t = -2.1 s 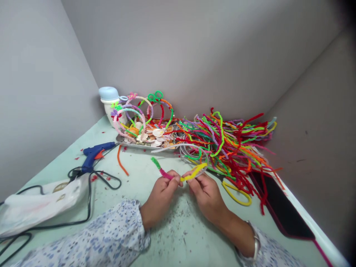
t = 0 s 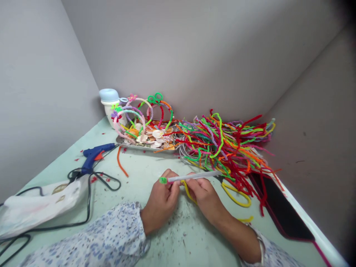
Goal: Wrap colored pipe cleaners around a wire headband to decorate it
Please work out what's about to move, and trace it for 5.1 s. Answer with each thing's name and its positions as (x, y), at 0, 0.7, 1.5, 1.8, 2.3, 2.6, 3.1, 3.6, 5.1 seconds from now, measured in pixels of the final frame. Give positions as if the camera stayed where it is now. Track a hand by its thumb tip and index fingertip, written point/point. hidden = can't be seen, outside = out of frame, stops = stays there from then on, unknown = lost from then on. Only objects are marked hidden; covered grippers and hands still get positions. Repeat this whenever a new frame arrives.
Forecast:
yellow pipe cleaner: (190, 196) (189, 199) (200, 205) (200, 203) (202, 207) (205, 212) (207, 215) (209, 213) (200, 226)
right hand: (187, 177)/(193, 191) (184, 178)/(192, 193) (188, 175)/(192, 187) (188, 175)/(192, 187) (186, 176)/(190, 188) (187, 176)/(190, 188) (187, 177)/(192, 189) (189, 177)/(193, 188) (185, 182)/(183, 177)

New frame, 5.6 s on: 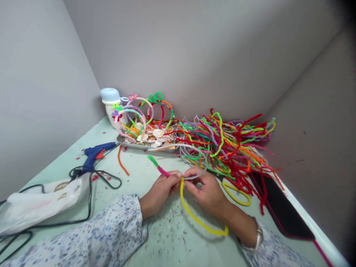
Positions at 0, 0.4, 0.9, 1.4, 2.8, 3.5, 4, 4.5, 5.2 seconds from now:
wire headband with pink and green wrap: (186, 177) (186, 177) (185, 176) (184, 177) (189, 185) (187, 177) (184, 177) stops
yellow pipe cleaner: (199, 222) (199, 217) (220, 191) (223, 183) (225, 193) (217, 194) (213, 191) (213, 189) (209, 185)
left hand: (181, 174)/(174, 186) (182, 173)/(175, 187) (182, 174)/(177, 187) (183, 175)/(179, 190) (186, 181)/(190, 194) (187, 181)/(189, 193) (180, 177)/(177, 184) stops
right hand: (186, 182)/(184, 179) (186, 181)/(184, 178) (184, 178)/(184, 179) (185, 177)/(185, 181) (188, 176)/(190, 188) (187, 176)/(190, 190) (185, 180)/(184, 175) stops

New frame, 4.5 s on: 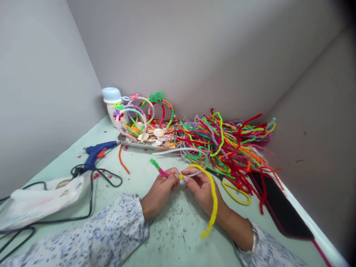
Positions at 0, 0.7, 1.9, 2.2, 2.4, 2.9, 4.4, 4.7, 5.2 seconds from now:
yellow pipe cleaner: (213, 188) (208, 184) (222, 187) (227, 194) (220, 185) (220, 187) (195, 195) (192, 192) (194, 193)
right hand: (184, 176)/(182, 174) (185, 176)/(183, 173) (187, 174)/(185, 181) (186, 175)/(183, 180) (187, 175)/(185, 183) (187, 176)/(186, 184) (188, 176)/(191, 185) (186, 174)/(192, 187) (189, 171)/(193, 181)

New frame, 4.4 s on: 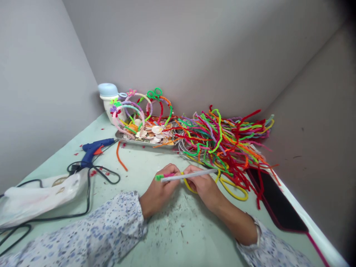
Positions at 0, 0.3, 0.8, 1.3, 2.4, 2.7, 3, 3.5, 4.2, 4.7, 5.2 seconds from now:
wire headband with pink and green wrap: (186, 176) (185, 170) (184, 171) (184, 171) (178, 171) (179, 171) (180, 171) (179, 172) (182, 177) (179, 172) (178, 173)
yellow pipe cleaner: (194, 191) (190, 188) (193, 189) (193, 190) (203, 176) (210, 200) (210, 196) (205, 169) (212, 178) (213, 173) (216, 188)
left hand: (181, 174)/(179, 182) (179, 172)/(178, 180) (178, 173)/(177, 180) (179, 172)/(176, 180) (178, 169)/(173, 179) (178, 172)/(173, 179) (178, 170)/(173, 179) (180, 172)/(174, 180) (182, 172)/(181, 183) (177, 172)/(173, 180) (176, 172)/(173, 181)
right hand: (186, 172)/(189, 181) (185, 170)/(191, 183) (187, 168)/(192, 178) (187, 170)/(189, 178) (182, 175)/(179, 169) (182, 177)/(180, 172) (181, 177)/(181, 172) (182, 175)/(181, 173) (184, 174)/(184, 178) (181, 174)/(183, 174) (180, 178)/(177, 177)

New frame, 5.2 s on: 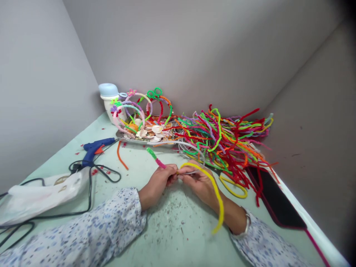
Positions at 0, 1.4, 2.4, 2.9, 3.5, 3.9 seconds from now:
wire headband with pink and green wrap: (178, 171) (179, 169) (185, 178) (187, 178) (187, 180) (181, 163)
yellow pipe cleaner: (215, 185) (202, 174) (209, 167) (210, 165) (210, 166) (186, 173)
left hand: (176, 170)/(172, 179) (179, 168)/(172, 178) (179, 168)/(176, 179) (180, 168)/(177, 179) (180, 169)/(177, 180) (177, 165)/(177, 172)
right hand: (180, 176)/(177, 175) (181, 172)/(180, 168) (182, 169)/(180, 172) (183, 169)/(181, 174) (182, 169)/(183, 177) (188, 165)/(184, 165)

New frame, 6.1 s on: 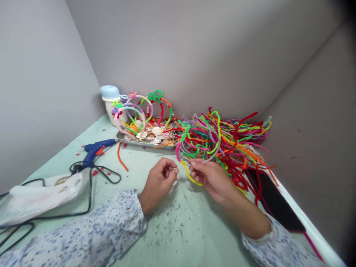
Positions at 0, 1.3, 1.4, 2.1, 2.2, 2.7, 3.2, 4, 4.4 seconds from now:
wire headband with pink and green wrap: (186, 158) (165, 167) (165, 167) (184, 167) (182, 170) (179, 173) (179, 174) (176, 172) (177, 172)
yellow pipe cleaner: (197, 183) (189, 160) (192, 161) (219, 173) (219, 175) (211, 171) (207, 171) (199, 167) (192, 166)
left hand: (177, 170)/(176, 169) (172, 164)/(172, 162) (174, 165)/(173, 164) (178, 169)/(177, 179) (179, 168)/(178, 182) (180, 169)/(175, 178) (180, 169)/(175, 179) (177, 166)/(174, 177) (177, 165)/(173, 177)
right hand: (191, 163)/(189, 164) (190, 189)/(189, 186) (186, 188)/(182, 182) (195, 169)/(191, 171) (192, 172)/(189, 175) (187, 172)/(185, 180) (186, 171)/(187, 186) (183, 178)/(185, 175) (182, 177)/(179, 176)

